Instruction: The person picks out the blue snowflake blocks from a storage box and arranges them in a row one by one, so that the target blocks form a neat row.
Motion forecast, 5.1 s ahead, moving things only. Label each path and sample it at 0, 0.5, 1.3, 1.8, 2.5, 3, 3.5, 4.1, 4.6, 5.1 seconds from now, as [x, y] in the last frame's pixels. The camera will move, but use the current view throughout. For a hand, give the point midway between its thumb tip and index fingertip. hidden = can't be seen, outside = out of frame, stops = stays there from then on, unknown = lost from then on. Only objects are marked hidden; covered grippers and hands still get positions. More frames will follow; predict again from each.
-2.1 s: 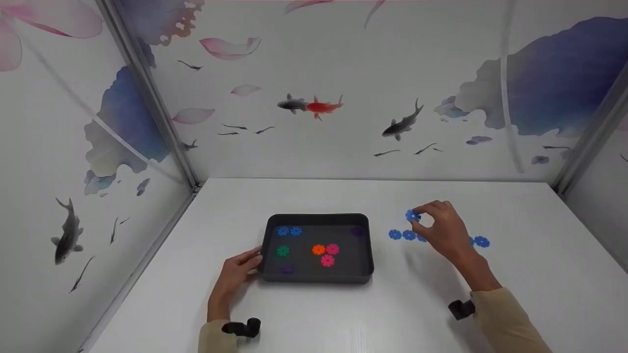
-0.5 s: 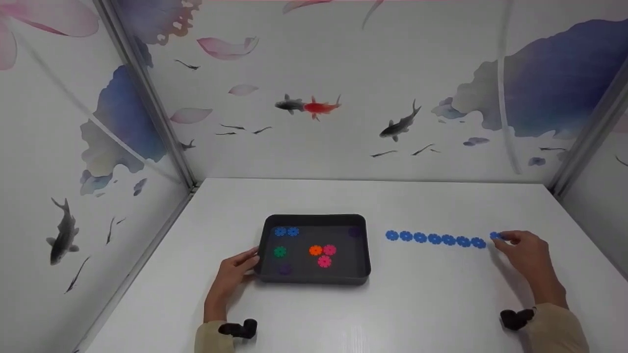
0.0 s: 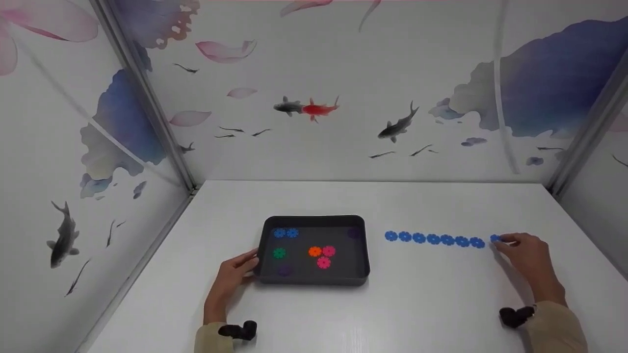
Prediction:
right hand: [499, 242] [496, 245] [499, 246] [490, 220] [423, 204] [357, 210] [324, 220] [303, 225] [300, 229] [300, 232]

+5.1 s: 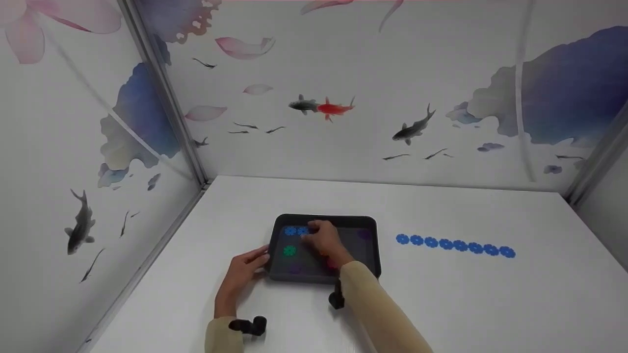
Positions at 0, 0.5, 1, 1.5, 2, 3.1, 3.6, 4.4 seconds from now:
blue snowflake block: [302, 230] [303, 231] [301, 238] [302, 240] [303, 241] [314, 236] [319, 233] [353, 230]
right hand: [311, 231] [308, 233] [306, 237] [307, 240] [311, 245] [319, 238] [324, 236] [358, 234]

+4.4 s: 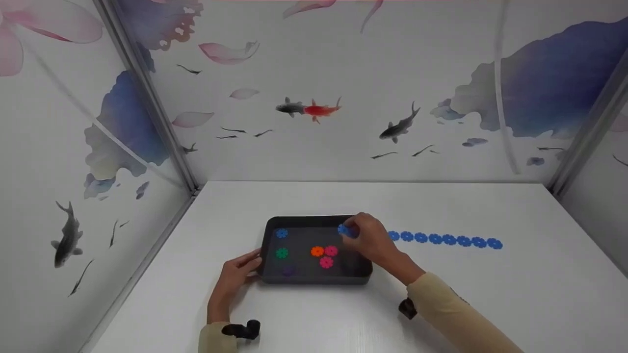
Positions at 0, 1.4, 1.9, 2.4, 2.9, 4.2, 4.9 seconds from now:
blue snowflake block: [343, 229] [470, 218] [500, 227] [513, 240] [510, 244] stops
right hand: [348, 233] [472, 221] [501, 230] [514, 243] [510, 245] [410, 196] [342, 211]

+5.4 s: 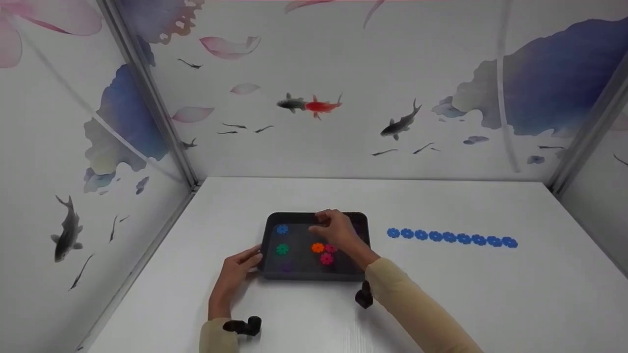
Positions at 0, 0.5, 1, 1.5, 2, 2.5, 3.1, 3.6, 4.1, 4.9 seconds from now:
right hand: [318, 222] [304, 222] [300, 226] [294, 229] [291, 233] [291, 233] [287, 237] [290, 237] [292, 239] [298, 241]

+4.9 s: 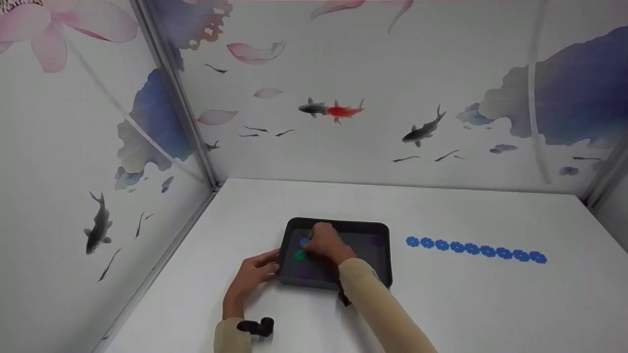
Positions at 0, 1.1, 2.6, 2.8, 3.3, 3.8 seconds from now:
blue snowflake block: [304, 242] [339, 232] [482, 239] [502, 241] [544, 253] [554, 259]
right hand: [316, 246] [346, 234] [487, 243] [508, 246] [552, 257] [563, 264]

